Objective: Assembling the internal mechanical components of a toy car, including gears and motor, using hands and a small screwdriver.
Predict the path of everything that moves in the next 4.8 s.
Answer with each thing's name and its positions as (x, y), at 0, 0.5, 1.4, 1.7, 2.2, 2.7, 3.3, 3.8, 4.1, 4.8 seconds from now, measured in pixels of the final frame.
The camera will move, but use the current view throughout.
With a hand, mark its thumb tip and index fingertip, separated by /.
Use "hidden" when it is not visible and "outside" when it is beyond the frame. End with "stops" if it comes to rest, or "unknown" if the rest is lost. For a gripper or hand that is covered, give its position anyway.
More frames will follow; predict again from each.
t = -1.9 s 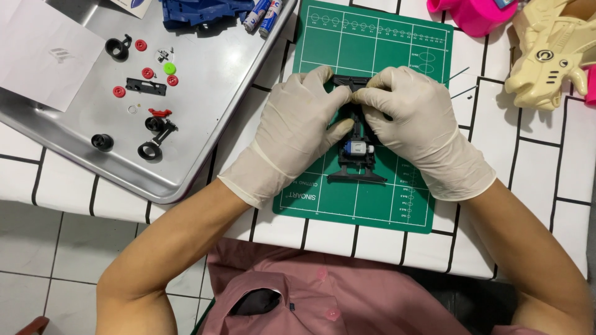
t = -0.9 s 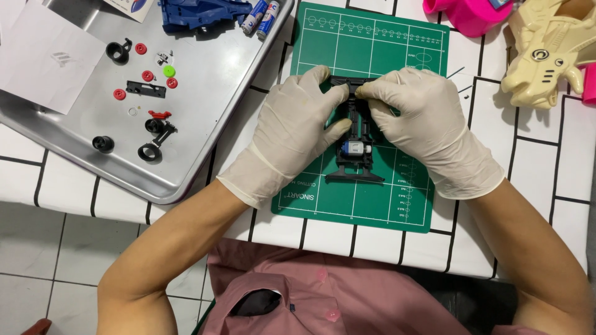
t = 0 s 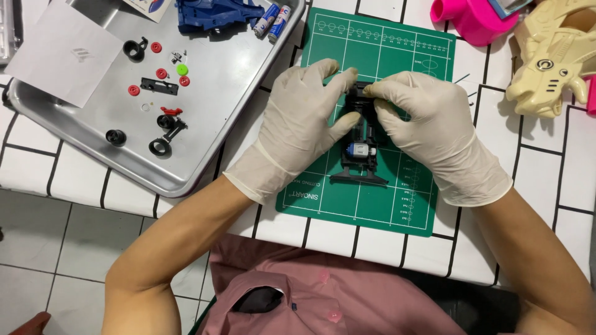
narrow black plastic clip: (173, 131) (173, 131) (173, 131) (178, 124) (189, 109) (219, 111) (271, 113) (338, 129) (332, 131) (320, 135)
black rubber tire ring: (160, 147) (160, 147) (160, 147) (160, 147) (183, 115) (209, 80) stops
left hand: (356, 117)/(351, 74) (352, 114)/(359, 18) (149, 92)/(151, 88) (183, 125)/(186, 116) (189, 92)/(190, 94) (192, 82)/(191, 86) (269, 112)/(262, 111) (343, 104)/(348, 101) (329, 106)/(332, 112) (184, 64)/(193, 50)
right hand: (381, 96)/(368, 88) (346, 127)/(356, 102) (382, 112)/(380, 102) (385, 112)/(385, 100) (395, 105)/(397, 97) (393, 107)/(399, 99) (386, 114)/(392, 103) (384, 127)/(387, 104) (383, 123)/(386, 102) (386, 125)/(386, 109)

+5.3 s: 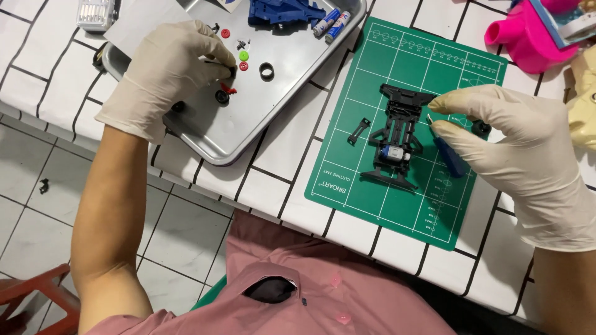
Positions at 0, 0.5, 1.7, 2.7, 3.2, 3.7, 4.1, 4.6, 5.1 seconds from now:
flat black rectangular cover plate: (226, 69) (250, 53) hidden (445, 106) (467, 101) (469, 107) (447, 173) (432, 183) (432, 183)
tiny black switch piece: (241, 44) (241, 44) (241, 44) (241, 45) (359, 93) hidden hidden hidden hidden
left hand: (222, 77)/(230, 68) (251, 49)/(252, 47) (399, 140)/(406, 146) (227, 43)/(233, 42) (355, 69)/(343, 71) (416, 71)/(414, 89) (413, 77)/(412, 92) (426, 82)/(423, 88) (416, 73)/(416, 82)
right hand: (434, 126)/(438, 108) (437, 117)/(443, 102) (400, 154)/(396, 156) (444, 114)/(442, 90) (455, 127)/(436, 97) (451, 124)/(431, 101) (441, 179)/(433, 167) (434, 140)/(440, 120) (410, 107)/(429, 75)

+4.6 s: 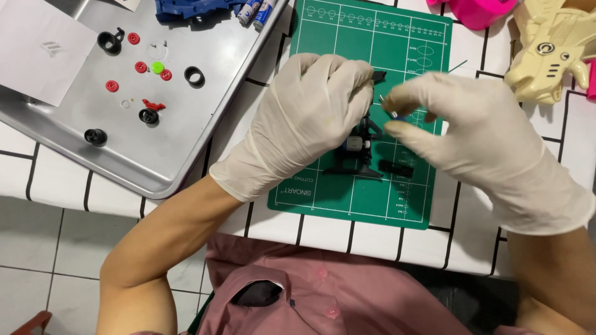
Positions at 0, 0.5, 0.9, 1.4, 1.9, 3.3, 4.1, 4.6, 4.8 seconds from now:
black toy car chassis with motor: (360, 128) (360, 128) (360, 128) (356, 123) (356, 124) (355, 125) (352, 122) (351, 119) (348, 116)
left hand: (366, 73)/(364, 79) (353, 64)/(355, 73) (354, 69)/(352, 71) (352, 142)/(331, 101) (352, 139)/(336, 98) (351, 138)/(341, 92) (351, 136)/(334, 93) (350, 133)/(332, 96) (347, 129)/(337, 80)
right hand: (388, 129)/(390, 107) (356, 101)/(369, 62) (370, 84)/(363, 40) (372, 84)/(359, 82) (364, 85)/(359, 81) (361, 83)/(354, 80) (363, 71)/(347, 75) (360, 79)/(355, 80) (356, 75)/(357, 76)

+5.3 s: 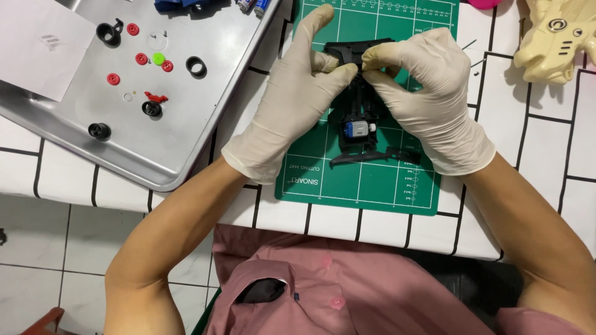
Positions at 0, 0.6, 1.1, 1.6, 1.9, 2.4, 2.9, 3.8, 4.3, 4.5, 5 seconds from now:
left hand: (349, 70)/(332, 11) (350, 77)/(352, 49) (353, 74)/(353, 49) (352, 77)/(351, 48) (354, 76)/(353, 52) (346, 73)/(348, 50) (349, 74)/(350, 54) (347, 77)/(345, 49) (348, 77)/(344, 51) (349, 76)/(343, 51) (357, 63)/(358, 37)
right hand: (368, 56)/(371, 59) (368, 57)/(363, 54) (364, 58)/(359, 64) (368, 51)/(363, 55) (384, 53)/(354, 62) (371, 58)/(378, 39) (372, 61)/(365, 44) (369, 73)/(359, 55) (367, 82)/(357, 57) (377, 70)/(367, 52) (416, 134)/(411, 122)

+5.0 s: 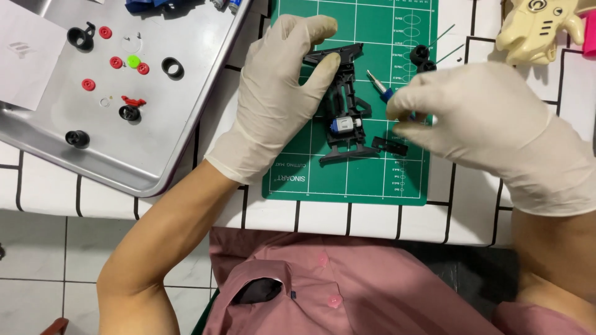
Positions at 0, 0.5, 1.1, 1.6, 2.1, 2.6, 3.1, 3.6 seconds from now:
flat black rectangular cover plate: (390, 146) (390, 143) (381, 121) (363, 79) (341, 56) (338, 57) stops
left hand: (332, 56)/(330, 28) (338, 62)/(361, 26) (368, 122)/(387, 90) (346, 73)/(364, 55) (327, 69)/(328, 43) (325, 72)/(324, 47) (317, 71)/(324, 55) (317, 75)/(320, 61)
right hand: (398, 125)/(393, 113) (403, 154)/(394, 135) (404, 128)/(395, 115) (377, 76)/(368, 62) (355, 58)/(355, 52) (350, 56)/(352, 60) (351, 59)/(351, 64) (350, 62)/(350, 67)

